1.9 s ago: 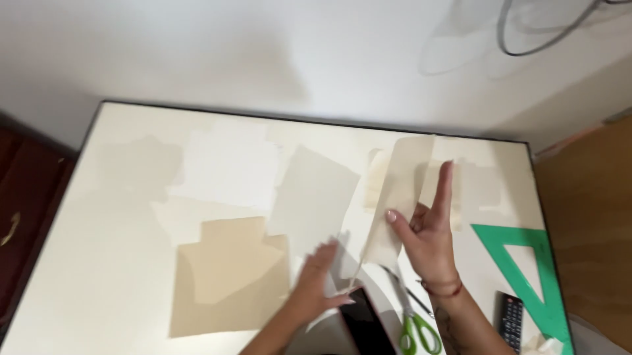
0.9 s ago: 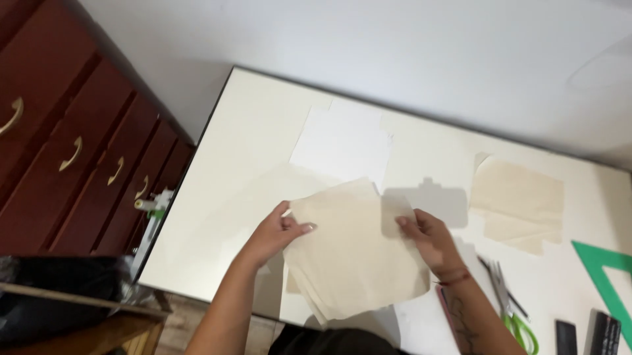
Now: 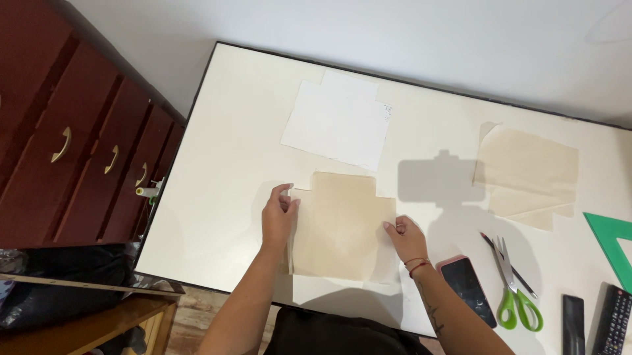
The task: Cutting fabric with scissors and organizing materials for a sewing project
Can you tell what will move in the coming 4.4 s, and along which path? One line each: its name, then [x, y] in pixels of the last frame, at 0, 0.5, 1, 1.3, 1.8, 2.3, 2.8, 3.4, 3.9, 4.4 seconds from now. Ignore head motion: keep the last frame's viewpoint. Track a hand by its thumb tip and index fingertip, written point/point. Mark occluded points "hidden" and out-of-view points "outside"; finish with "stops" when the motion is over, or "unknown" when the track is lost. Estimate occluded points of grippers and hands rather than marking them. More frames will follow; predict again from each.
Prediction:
notched beige fabric piece: [527, 176] [527, 176] [527, 176] [527, 176] [476, 170] [385, 287] [344, 232] [348, 226] stops
left hand: [297, 203]/[287, 188] [300, 250]/[298, 231] [293, 248]/[293, 233] [335, 248]/[324, 220] [353, 244]/[329, 210] [341, 277]/[346, 262] [310, 229]/[292, 221] [310, 221]/[294, 207] [309, 221]/[295, 205] [311, 221]/[292, 198]
right hand: [385, 223]/[392, 227] [386, 223]/[393, 227] [408, 223]/[416, 222] [486, 207]/[494, 192] [469, 208]/[460, 199] [420, 278]/[399, 257] [390, 226]/[394, 218] [397, 223]/[401, 221] [393, 223]/[405, 216] [393, 224]/[406, 215]

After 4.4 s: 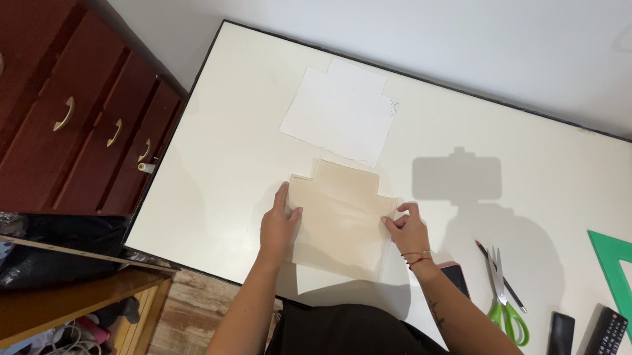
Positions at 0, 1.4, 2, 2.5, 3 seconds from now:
left hand: [301, 211]/[283, 186] [329, 202]/[320, 175] [336, 187]/[328, 160] [334, 184]/[326, 158] [338, 252]/[341, 221]
right hand: [385, 221]/[399, 213] [351, 226]/[360, 196] [360, 224]/[373, 193] [347, 230]/[353, 199] [358, 267]/[353, 245]

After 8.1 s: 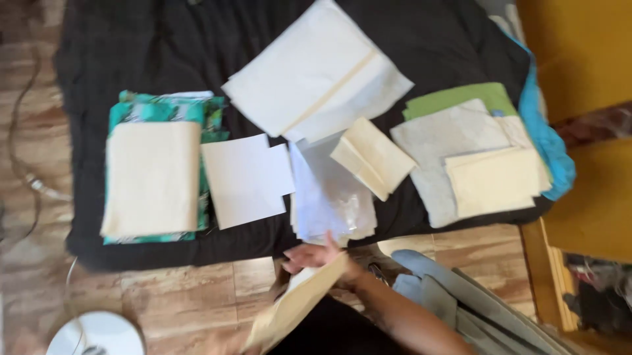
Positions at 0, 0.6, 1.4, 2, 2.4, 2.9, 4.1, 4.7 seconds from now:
notched beige fabric piece: [299, 301] [145, 212] [144, 167] [167, 167] stops
bundle of folded lavender and cream fabrics: [331, 192] [331, 192] [331, 192] [326, 183] [365, 131] [332, 173] [334, 164] [358, 131]
beige fabric sheet with angled corner: hidden hidden hidden hidden hidden hidden [314, 193] [332, 199]
left hand: [260, 333]/[269, 316] [144, 231]/[150, 230] [175, 194]/[162, 174] [292, 233]/[294, 225] [307, 217]/[301, 209] [326, 213]/[324, 215] [346, 193]/[349, 184] [313, 221]/[308, 222]
right hand: [325, 225]/[286, 234] [246, 243]/[247, 239] [305, 229]/[312, 216] [339, 215]/[341, 190] [403, 147]/[397, 131] [349, 209]/[351, 184] [353, 207]/[362, 169] [390, 147]/[391, 128]

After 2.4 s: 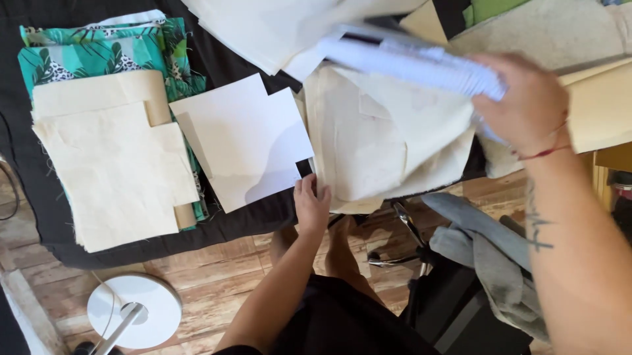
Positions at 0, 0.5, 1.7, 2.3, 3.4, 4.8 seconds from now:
bundle of folded lavender and cream fabrics: [410, 67] [356, 135] [367, 123] [404, 73] [393, 100] [393, 100]
beige fabric sheet with angled corner: hidden hidden [333, 160] [354, 157] [402, 232] outside
left hand: [326, 187]/[317, 177] [349, 181]/[346, 181] [379, 160]/[379, 142] [333, 189]/[325, 188] [327, 194]/[333, 138] outside
right hand: [475, 90]/[466, 63] [384, 181]/[385, 147] [393, 184]/[408, 130] [454, 92]/[459, 60] [481, 282]/[478, 261] outside

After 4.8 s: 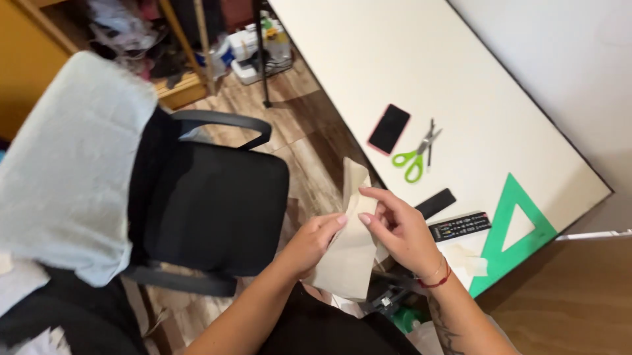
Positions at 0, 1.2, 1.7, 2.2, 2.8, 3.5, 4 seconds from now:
beige fabric sheet with angled corner: [348, 237] outside [327, 0] outside stops
rectangular beige fabric sheet: hidden [457, 44] [395, 63] [384, 67] [365, 58] stops
left hand: [347, 217]/[360, 222] outside outside [310, 16]/[317, 8] [314, 21]/[322, 7] [404, 255]/[420, 268] outside
right hand: [363, 217]/[364, 190] [523, 36]/[522, 39] [366, 91]/[366, 89] [341, 92]/[355, 78] [355, 89]/[359, 82] [234, 305]/[228, 325] [203, 281]/[194, 283]

